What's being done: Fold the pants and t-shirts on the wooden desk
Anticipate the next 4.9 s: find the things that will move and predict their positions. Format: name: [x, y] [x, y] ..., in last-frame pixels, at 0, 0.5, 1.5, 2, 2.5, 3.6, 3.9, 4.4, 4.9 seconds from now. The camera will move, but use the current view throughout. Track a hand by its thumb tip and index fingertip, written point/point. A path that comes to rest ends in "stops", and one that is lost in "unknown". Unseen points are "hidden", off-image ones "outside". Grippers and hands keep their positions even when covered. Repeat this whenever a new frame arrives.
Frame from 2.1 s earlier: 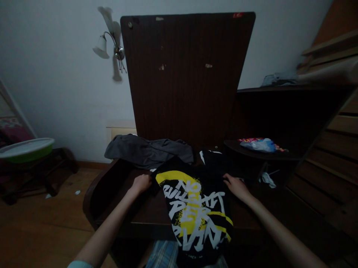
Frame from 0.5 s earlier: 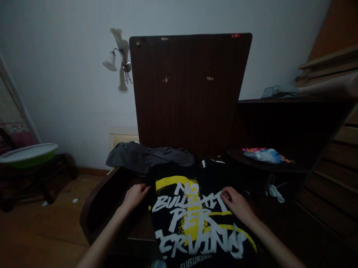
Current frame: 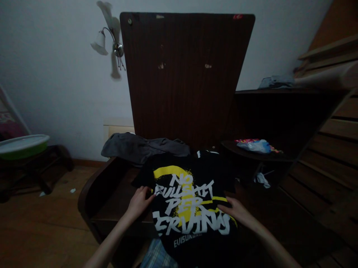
black graphic t-shirt: [187, 206] [194, 200] [189, 207] [186, 212] [186, 204] [181, 190] [181, 194] [182, 204] [183, 205]
left hand: [154, 194]/[152, 194] [150, 183]/[152, 185] [139, 193]/[134, 196] [148, 195]/[149, 193] [134, 178]/[133, 178] [135, 151]/[134, 148] [142, 168]/[139, 172] [142, 194]/[136, 196] [139, 195]/[131, 198]
right hand: [218, 204]/[215, 203] [227, 182]/[224, 179] [237, 203]/[239, 205] [220, 190]/[219, 190] [237, 172]/[236, 171] [227, 151]/[226, 144] [222, 165]/[223, 163] [227, 203]/[234, 207] [233, 203]/[239, 204]

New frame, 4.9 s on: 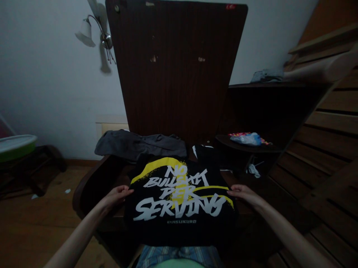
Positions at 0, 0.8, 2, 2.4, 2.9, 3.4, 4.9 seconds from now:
black graphic t-shirt: [179, 198] [180, 198] [176, 205] [173, 215] [176, 217] [177, 215] [179, 213]
left hand: [135, 191]/[127, 194] [133, 185]/[126, 190] [158, 191]/[155, 179] [155, 186]/[153, 182] unknown
right hand: [226, 193]/[231, 194] [228, 185]/[230, 185] [187, 191]/[186, 180] [183, 208]/[182, 193] [192, 188]/[193, 178] [190, 182]/[192, 174] [219, 167]/[218, 166]

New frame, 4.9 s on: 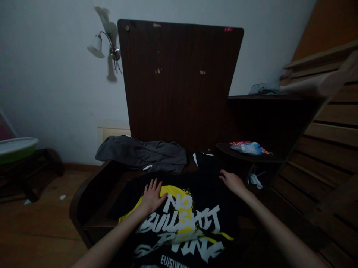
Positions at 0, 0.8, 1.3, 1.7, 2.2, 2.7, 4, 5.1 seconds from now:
black graphic t-shirt: [179, 225] [180, 224] [181, 207] [181, 215] stops
left hand: [166, 194]/[161, 183] [149, 181]/[150, 176] [152, 161]/[149, 157] [176, 192]/[170, 181] [141, 178]/[140, 172] [136, 180]/[135, 179] [136, 204]/[139, 201] [143, 208]/[153, 194]
right hand: [221, 177]/[219, 175] [213, 160]/[211, 158] [217, 159]/[217, 155] [180, 187]/[176, 179] [176, 184]/[178, 175] unknown

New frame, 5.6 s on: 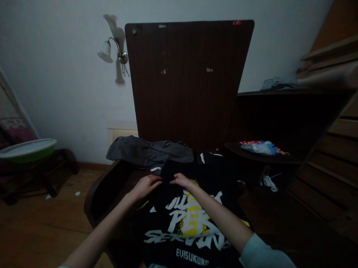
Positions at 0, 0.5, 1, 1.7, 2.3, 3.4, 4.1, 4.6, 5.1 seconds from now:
black graphic t-shirt: [189, 217] [191, 216] [191, 215] [190, 218] [190, 217] [188, 219] [190, 220] [182, 223] [182, 220]
left hand: [161, 183]/[163, 180] [167, 171]/[171, 171] [160, 166]/[163, 164] [145, 202]/[151, 201] [141, 200]/[146, 198] [161, 185]/[162, 177] [160, 187]/[161, 178] [151, 189]/[154, 183] [165, 179]/[167, 177]

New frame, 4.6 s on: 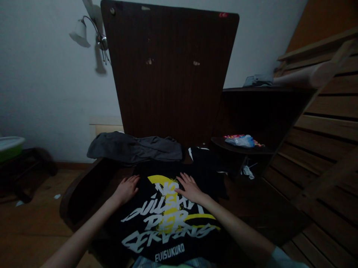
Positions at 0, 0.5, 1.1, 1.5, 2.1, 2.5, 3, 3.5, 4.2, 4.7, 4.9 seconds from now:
left hand: [138, 186]/[141, 180] [153, 175]/[154, 173] [154, 176]/[156, 174] [154, 176]/[156, 174] [156, 174]/[156, 174] [187, 167]/[186, 162] [186, 171]/[189, 163] [156, 175]/[156, 165] [156, 179]/[155, 171] [124, 188]/[120, 191] [128, 194]/[119, 199]
right hand: [175, 190]/[177, 178] [174, 175]/[175, 167] [210, 173]/[212, 172] [211, 166]/[213, 167] [199, 177]/[197, 175] [208, 203]/[206, 199] [209, 191]/[207, 192] [183, 175]/[183, 166] unknown

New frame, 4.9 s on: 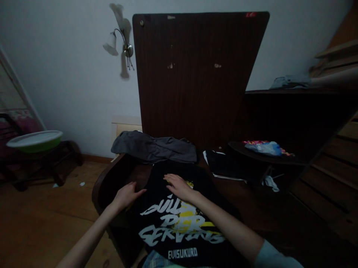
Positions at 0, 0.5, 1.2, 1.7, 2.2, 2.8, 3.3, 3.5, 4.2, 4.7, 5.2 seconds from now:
black graphic t-shirt: [182, 216] [185, 216] [186, 217] [190, 212] [190, 213] [194, 216] [193, 209] [191, 207] [185, 207] [184, 208] [184, 210]
left hand: [145, 189]/[137, 193] [162, 190]/[160, 187] [152, 213]/[154, 211] [183, 228]/[182, 230] [187, 195]/[188, 185] [206, 202]/[209, 200] [238, 219]/[242, 216] [237, 220]/[237, 219] [195, 231]/[196, 226] [192, 230]/[191, 228] [172, 178]/[170, 171]
right hand: [168, 186]/[163, 179] [162, 170]/[162, 180] [164, 166]/[164, 166] [176, 167]/[176, 163] [196, 163]/[194, 162] [204, 182]/[207, 178] [205, 182]/[210, 178] [206, 180]/[209, 179] [184, 170]/[187, 174] [184, 163]/[185, 171] [193, 173]/[196, 177]

